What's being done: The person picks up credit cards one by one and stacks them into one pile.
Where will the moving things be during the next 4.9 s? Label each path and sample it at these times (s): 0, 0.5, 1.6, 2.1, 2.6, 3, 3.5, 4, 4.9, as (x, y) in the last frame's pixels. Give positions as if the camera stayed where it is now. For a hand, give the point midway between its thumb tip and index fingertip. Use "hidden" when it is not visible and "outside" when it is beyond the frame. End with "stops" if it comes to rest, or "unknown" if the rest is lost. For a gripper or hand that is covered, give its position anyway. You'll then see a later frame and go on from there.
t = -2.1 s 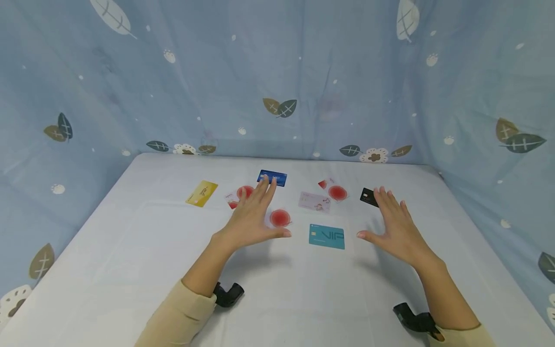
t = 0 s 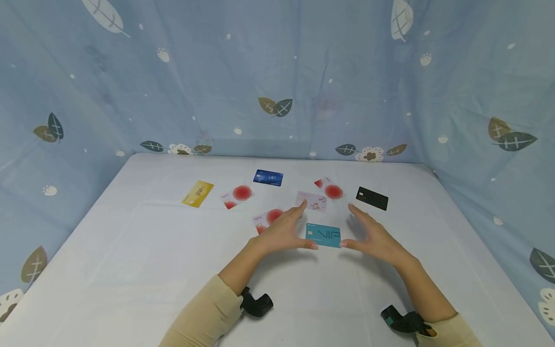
teal VIP card: (323, 235) (323, 235) (324, 235) (322, 237) (322, 236) (322, 237) (321, 240) (314, 243) (299, 247)
left hand: (311, 225) (313, 231) (310, 237) (309, 238) (309, 239) (309, 238) (308, 242) (302, 246) (288, 251)
right hand: (344, 226) (340, 231) (337, 241) (338, 242) (335, 240) (333, 241) (331, 245) (324, 248) (310, 251)

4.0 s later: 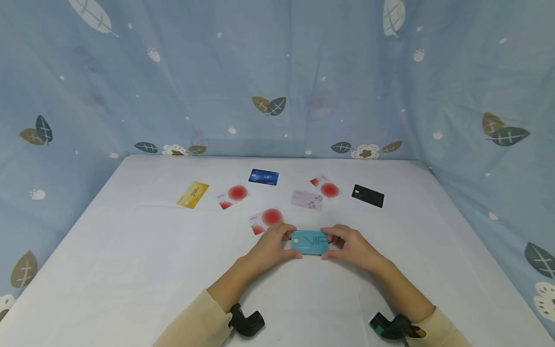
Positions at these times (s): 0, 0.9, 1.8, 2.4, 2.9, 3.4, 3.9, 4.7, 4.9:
teal VIP card: (310, 242) (296, 246) (283, 246) stops
left hand: (298, 246) (284, 251) (271, 251) (270, 251) (270, 251) (270, 250) (266, 244) (255, 230) (253, 228)
right hand: (320, 247) (306, 250) (293, 250) (293, 251) (293, 251) (294, 251) (296, 242) (290, 222) (287, 219)

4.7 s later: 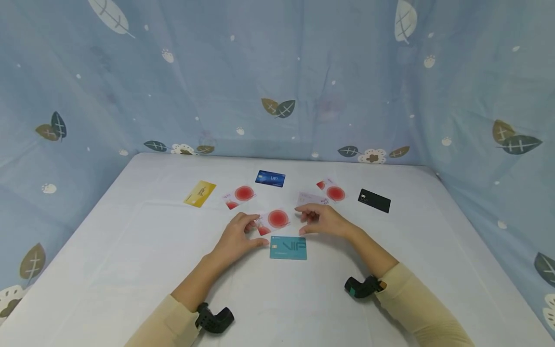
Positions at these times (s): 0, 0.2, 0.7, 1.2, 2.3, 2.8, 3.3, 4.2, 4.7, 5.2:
white card with red circle: (273, 222) (273, 222) (273, 222) (273, 222) (273, 220) (272, 220) (272, 220) (278, 223) (283, 227) (287, 232)
right hand: (296, 224) (293, 221) (283, 219) (280, 219) (282, 217) (281, 220) (282, 220) (287, 223) (293, 230) (299, 236)

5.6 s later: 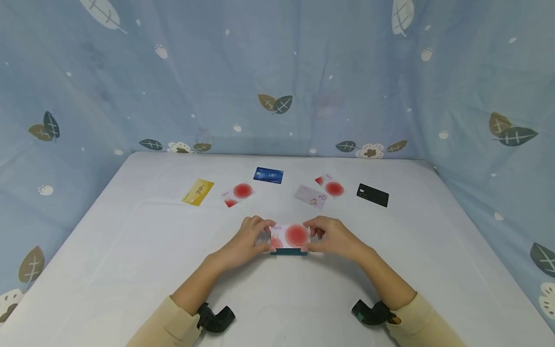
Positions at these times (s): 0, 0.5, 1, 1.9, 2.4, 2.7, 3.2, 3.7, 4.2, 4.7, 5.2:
left hand: (272, 238) (273, 242) (273, 246) (271, 246) (270, 245) (270, 245) (270, 239) (268, 220) (275, 210) (280, 201) (288, 192)
right hand: (301, 240) (300, 246) (299, 248) (299, 248) (301, 248) (301, 248) (301, 241) (305, 229) (311, 218) (313, 207) (316, 200)

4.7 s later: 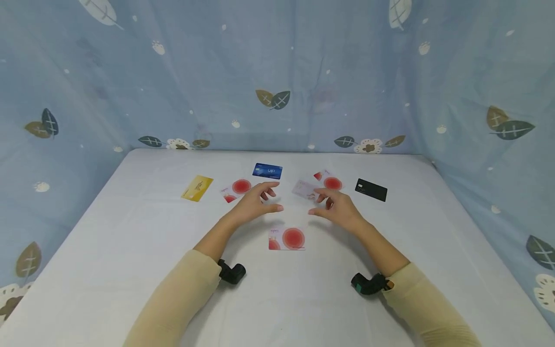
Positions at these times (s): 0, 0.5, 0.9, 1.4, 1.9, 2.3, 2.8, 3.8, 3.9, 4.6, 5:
left hand: (279, 197) (286, 188) (285, 180) (282, 174) (294, 181) (300, 187) (298, 189) (296, 196) stops
right hand: (311, 203) (314, 195) (319, 191) (321, 191) (316, 193) (318, 196) stops

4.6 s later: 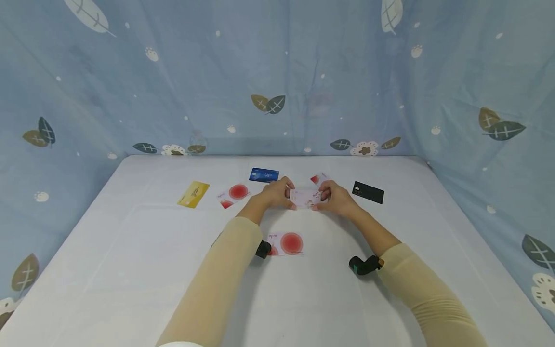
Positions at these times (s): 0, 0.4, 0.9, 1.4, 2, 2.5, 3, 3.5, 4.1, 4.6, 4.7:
pale pink patterned card: (305, 198) (307, 198) (306, 197) (304, 197) (299, 202) (295, 207) (292, 211) (287, 217) (286, 227) (286, 231) (286, 233)
left hand: (293, 198) (294, 198) (295, 198) (292, 199) (288, 204) (283, 210) (279, 215) (273, 222) (272, 231) stops
right hand: (316, 199) (315, 201) (313, 201) (312, 202) (309, 206) (306, 212) (303, 216) (299, 222) (297, 233) (298, 236) (298, 239)

